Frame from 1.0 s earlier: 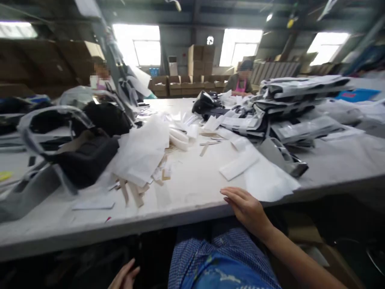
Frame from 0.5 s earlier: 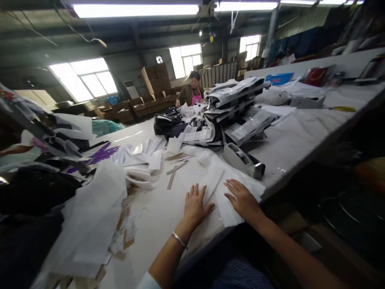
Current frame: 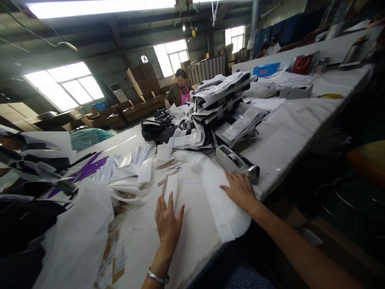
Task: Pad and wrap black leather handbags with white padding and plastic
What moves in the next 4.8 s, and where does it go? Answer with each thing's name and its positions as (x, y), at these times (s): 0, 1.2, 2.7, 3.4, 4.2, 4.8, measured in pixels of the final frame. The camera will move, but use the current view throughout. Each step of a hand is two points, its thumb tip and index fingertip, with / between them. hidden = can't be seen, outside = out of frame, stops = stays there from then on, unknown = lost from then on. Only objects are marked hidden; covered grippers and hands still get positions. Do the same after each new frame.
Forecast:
bunch of long white plastic sleeves: (221, 197) (223, 190) (204, 210) (207, 207) (220, 179) (218, 177)
right hand: (223, 184)/(225, 172) (204, 203)/(203, 189) (194, 191)/(191, 194) (198, 197)/(199, 204) (233, 199)/(232, 202) (237, 192)/(235, 185)

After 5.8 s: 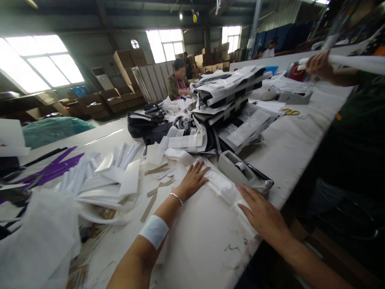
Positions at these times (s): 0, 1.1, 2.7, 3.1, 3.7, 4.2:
bunch of long white plastic sleeves: (221, 188) (227, 181) stops
black leather handbag with gold clasp: outside outside outside (134, 284) (180, 237) (190, 228)
left hand: (209, 180)/(210, 169) outside unknown

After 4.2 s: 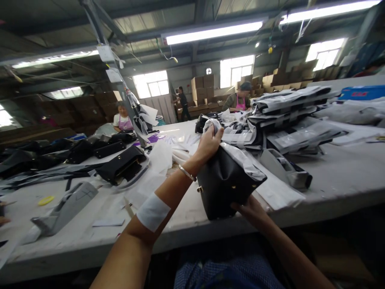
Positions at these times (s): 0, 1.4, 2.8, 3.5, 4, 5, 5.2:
black leather handbag with gold clasp: (227, 183) (197, 187) (197, 187) (196, 192) stops
thin white padding sheet: (150, 178) (150, 178) (150, 178) (150, 178) (149, 179) (207, 180) (205, 182)
left hand: (220, 131)/(219, 126) (189, 203)/(197, 192) (205, 222)/(208, 202) (207, 221)/(209, 202) (205, 218)/(208, 201) (206, 221)/(209, 203) (206, 220)/(209, 207)
right hand: (229, 201)/(231, 187) (214, 198)/(201, 187) unknown

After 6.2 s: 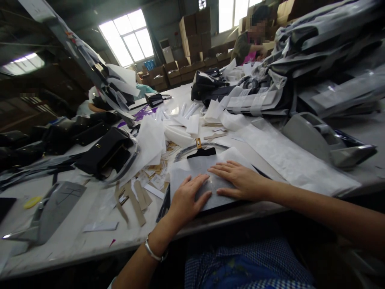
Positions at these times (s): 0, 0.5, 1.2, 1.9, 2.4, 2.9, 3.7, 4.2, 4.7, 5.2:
left hand: (209, 194)/(209, 178) (210, 194)/(211, 184) (210, 198)/(212, 189) (210, 199)/(211, 190) (211, 199)/(211, 191) (210, 199)/(212, 193) (210, 203)/(212, 190) (211, 202)/(213, 188) (207, 205)/(208, 186) (189, 183)/(192, 173)
right hand: (218, 194)/(209, 174) (222, 195)/(213, 183) (222, 197)/(212, 188) (223, 196)/(213, 188) (223, 197)/(215, 191) (222, 198)/(211, 186) (225, 196)/(211, 189) (223, 195)/(211, 184) (223, 195)/(208, 182) (223, 185)/(211, 170)

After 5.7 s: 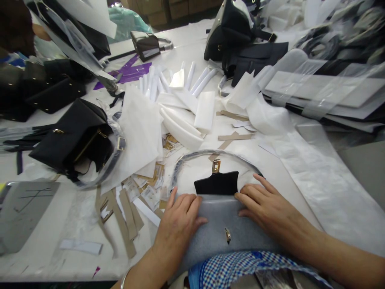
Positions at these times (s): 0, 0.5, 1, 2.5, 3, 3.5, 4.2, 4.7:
black leather handbag with gold clasp: (226, 233) (227, 235) (226, 234) (220, 232) (244, 222) (222, 234) (226, 244) (227, 244)
thin white padding sheet: (224, 226) (226, 229) (225, 228) (224, 237) (223, 231) (223, 227) (229, 253) (230, 253)
left hand: (209, 219)/(203, 202) (206, 208)/(206, 195) (207, 206)/(210, 200) (215, 245)/(221, 225) unknown
right hand: (240, 206)/(236, 203) (238, 196)/(229, 189) (237, 200)/(231, 201) (239, 261)/(224, 227) (202, 184)/(201, 164) (228, 202)/(218, 191) (234, 256)/(222, 248) (234, 260)/(223, 248)

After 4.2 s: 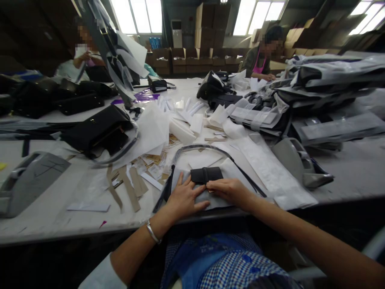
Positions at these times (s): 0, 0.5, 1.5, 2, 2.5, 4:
thin white padding sheet: (211, 193) (211, 193) (210, 192) (210, 192) (212, 191) (215, 186)
left hand: (209, 203)/(209, 184) (208, 203)/(208, 184) (207, 206)/(211, 192) (207, 206)/(212, 193) (208, 205)/(213, 194) (211, 207)/(218, 196)
right hand: (213, 191)/(206, 188) (213, 192)/(207, 188) (212, 194)/(208, 186) (213, 194)/(207, 187) (208, 188)/(209, 191) (213, 160)/(207, 154)

